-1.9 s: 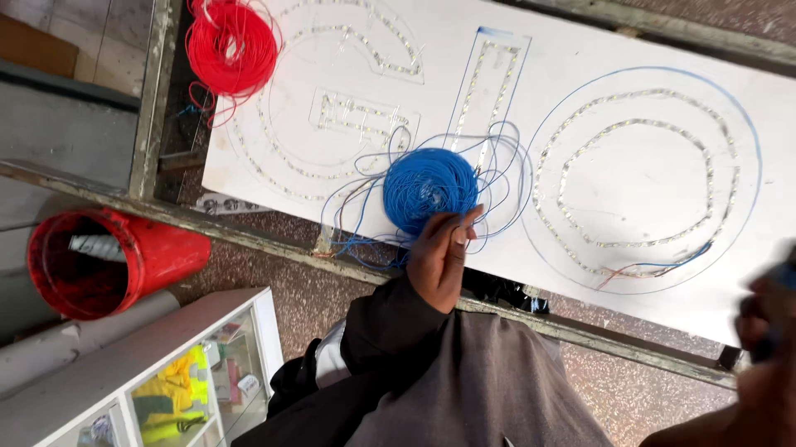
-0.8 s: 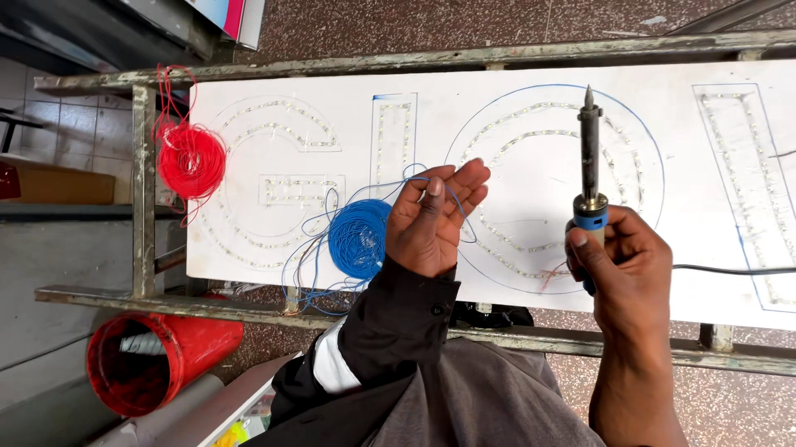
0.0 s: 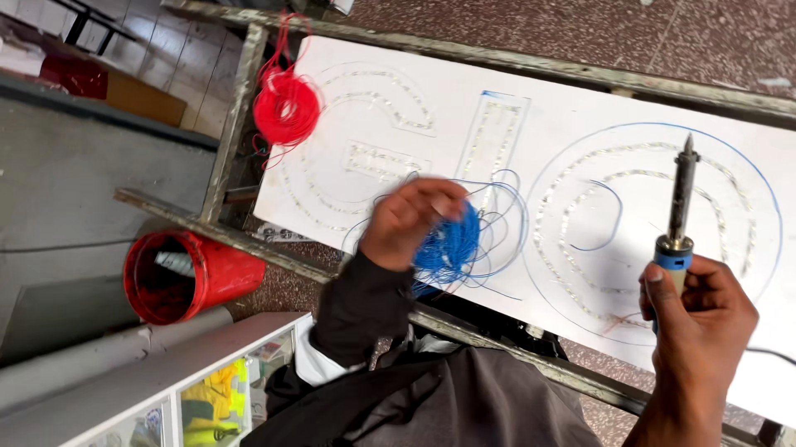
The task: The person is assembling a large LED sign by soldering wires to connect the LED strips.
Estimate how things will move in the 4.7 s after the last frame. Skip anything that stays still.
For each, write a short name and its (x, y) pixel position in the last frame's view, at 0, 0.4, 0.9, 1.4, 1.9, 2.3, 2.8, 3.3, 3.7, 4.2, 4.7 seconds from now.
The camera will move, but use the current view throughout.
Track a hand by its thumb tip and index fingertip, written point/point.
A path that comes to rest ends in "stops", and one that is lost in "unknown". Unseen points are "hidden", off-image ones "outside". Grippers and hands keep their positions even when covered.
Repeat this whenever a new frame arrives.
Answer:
blue wire coil: (448, 242) (451, 233) (351, 226) (279, 198) (273, 195) stops
red wire coil: (286, 109) (286, 109) (286, 109) (286, 109) (286, 109) (296, 106) (314, 113) (348, 105) (340, 114) (374, 147) (380, 145)
soldering iron: (673, 258) (657, 255) (665, 261) (665, 243) (670, 252) (677, 276) (780, 250) outside outside (783, 184) (783, 184)
left hand: (449, 207)/(460, 190) (440, 223)/(420, 194) (315, 217)/(307, 199) (259, 190)/(254, 166) (262, 82)/(250, 81) (294, 41)/(292, 40) (311, 57)/(319, 48) (381, 112)/(391, 101) (404, 139)/(409, 135) (460, 208)/(471, 183) (364, 213)/(360, 202)
right hand: (650, 266)/(664, 264) (634, 261)/(649, 260) (642, 262)/(659, 264) (643, 248)/(666, 250) (647, 257)/(667, 259) (654, 278)/(686, 281) (745, 259)/(790, 257) (775, 195)/outside (759, 189)/outside (506, 186)/(514, 175) (473, 173)/(471, 163)

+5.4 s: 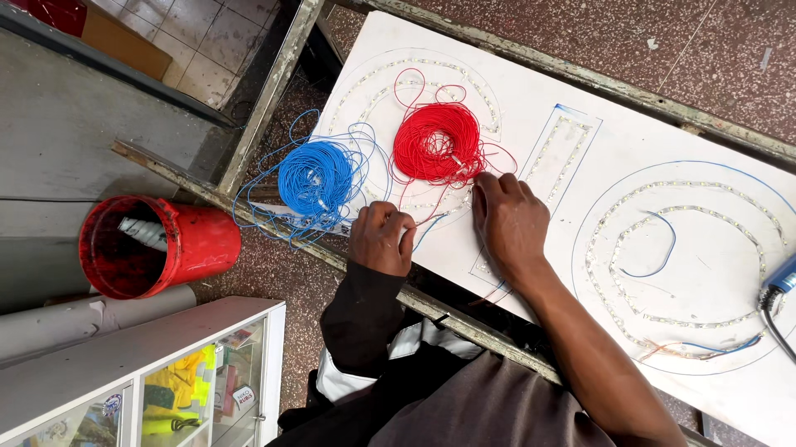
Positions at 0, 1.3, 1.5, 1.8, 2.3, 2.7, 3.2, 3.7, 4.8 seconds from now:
red wire coil: (437, 143) (443, 146) (443, 146) (440, 146) (450, 159) (450, 159) (450, 159) (450, 159) (426, 143)
short red wire piece: hidden hidden hidden hidden (600, 243) (591, 261) (633, 279) (619, 270) (390, 233)
left hand: (413, 230)/(409, 229) (397, 164)/(389, 163) (383, 153)/(381, 162) (321, 138)/(333, 147) (532, 225)/(527, 189) (561, 251)/(559, 255) (619, 247)/(620, 235) (603, 248)/(606, 246) (383, 216)/(393, 204)
right hand: (478, 189)/(480, 181) (499, 161)/(507, 162) (514, 156)/(521, 158) (579, 154)/(581, 156) (611, 240)/(608, 246) (630, 283)/(632, 277) (679, 299)/(685, 304) (676, 268)/(687, 266) (431, 168)/(439, 148)

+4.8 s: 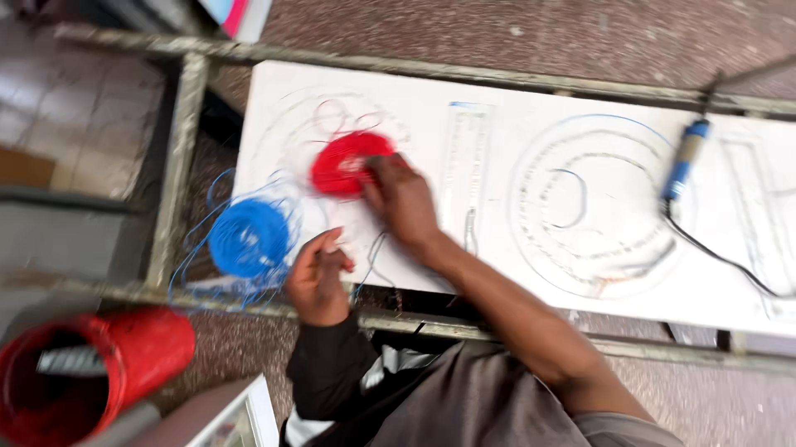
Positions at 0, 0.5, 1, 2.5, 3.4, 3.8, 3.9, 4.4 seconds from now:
red wire coil: (352, 164) (301, 156) stops
short red wire piece: (346, 258) (362, 272) (555, 257) (627, 220) (629, 230) (629, 233) (628, 234) (634, 240)
left hand: (334, 245)/(340, 230) (350, 255)/(356, 243) (537, 243)/(548, 237) (608, 222)/(620, 216) (623, 233)/(628, 227) (618, 237)/(626, 230) (617, 237)/(625, 230) (627, 251)/(630, 246)
right hand: (364, 186)/(365, 165) (447, 201)/(444, 189) (720, 175)/(728, 185) (636, 224)/(646, 211) (636, 230)/(632, 227) (638, 231)/(636, 229) (639, 232)/(636, 230) (676, 230)/(664, 230)

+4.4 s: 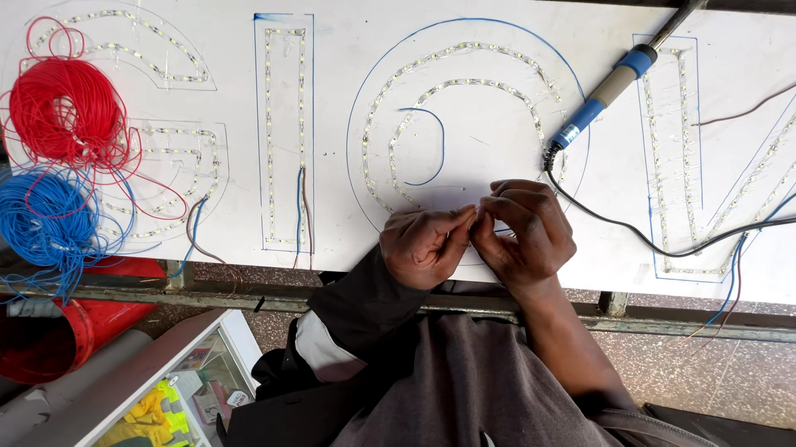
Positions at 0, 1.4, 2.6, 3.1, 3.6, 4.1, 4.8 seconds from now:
short red wire piece: (476, 210) (486, 245) (482, 231) (477, 259) (484, 268) (482, 263) (446, 233)
left hand: (471, 222)/(472, 217) (480, 249)/(487, 241) (471, 235)/(476, 230) (471, 263)/(475, 255) (471, 266)/(481, 261) (476, 259)/(474, 255) (473, 238)/(468, 252)
right hand: (520, 199)/(514, 195) (490, 248)/(493, 244) (493, 224)/(504, 225) (559, 248)/(542, 242) (491, 273)/(490, 267) (494, 265)/(498, 259) (492, 257)/(498, 254)

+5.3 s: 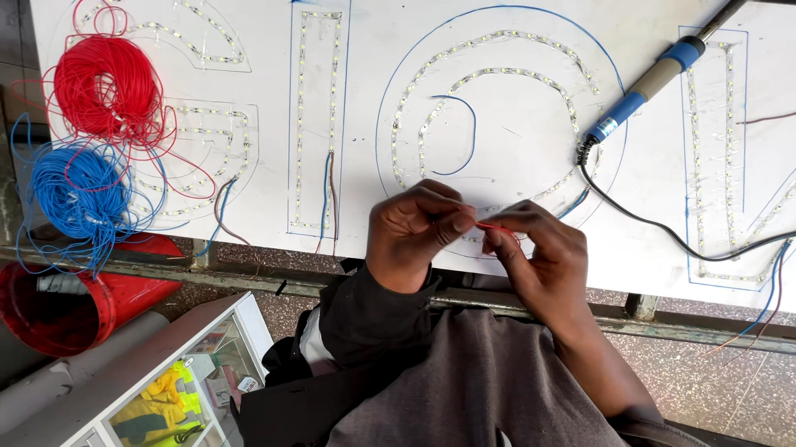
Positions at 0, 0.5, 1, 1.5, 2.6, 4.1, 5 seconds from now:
short red wire piece: (488, 227) (448, 231) (464, 324) (513, 238) (514, 247) (513, 276) (515, 274)
left hand: (476, 223)/(467, 211) (410, 183)/(409, 184) (508, 253)/(520, 219) (501, 242)/(509, 240) (508, 257)/(513, 254) (506, 281)/(507, 276) (504, 280)/(511, 280)
right hand: (489, 233)/(484, 227) (470, 267)/(458, 269) (501, 251)/(498, 256) (524, 245)/(528, 235) (519, 251)/(522, 251) (523, 279)/(522, 269) (511, 271)/(515, 271)

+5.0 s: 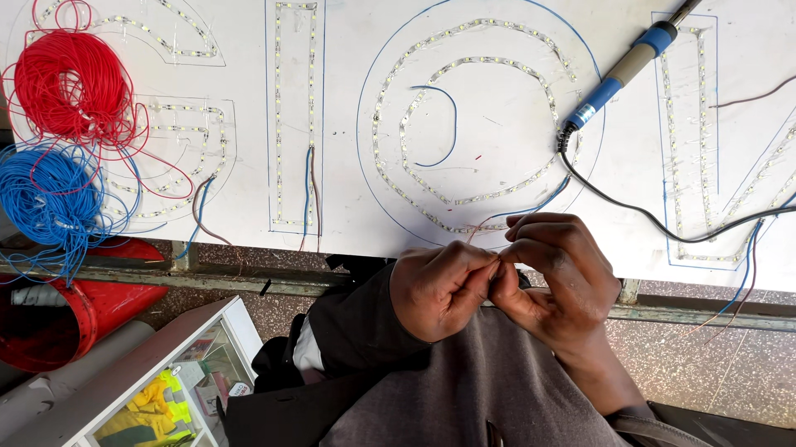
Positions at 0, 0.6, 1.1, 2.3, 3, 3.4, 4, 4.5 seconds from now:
short red wire piece: (499, 258) (479, 261) (489, 267) (505, 256) (402, 140) (405, 151) (378, 164) (381, 180)
left hand: (488, 265)/(495, 265) (477, 277)/(480, 269) (479, 276)/(481, 271) (491, 255)/(499, 249) (477, 189)/(477, 176) (483, 197)/(486, 184) (472, 189)/(476, 184) (472, 195)/(477, 195)
right hand: (495, 255)/(499, 255) (630, 236)/(629, 233) (500, 276)/(508, 259) (515, 254)/(517, 244) (507, 183)/(515, 168) (498, 186)/(504, 188) (502, 192)/(503, 187) (493, 196)/(495, 194)

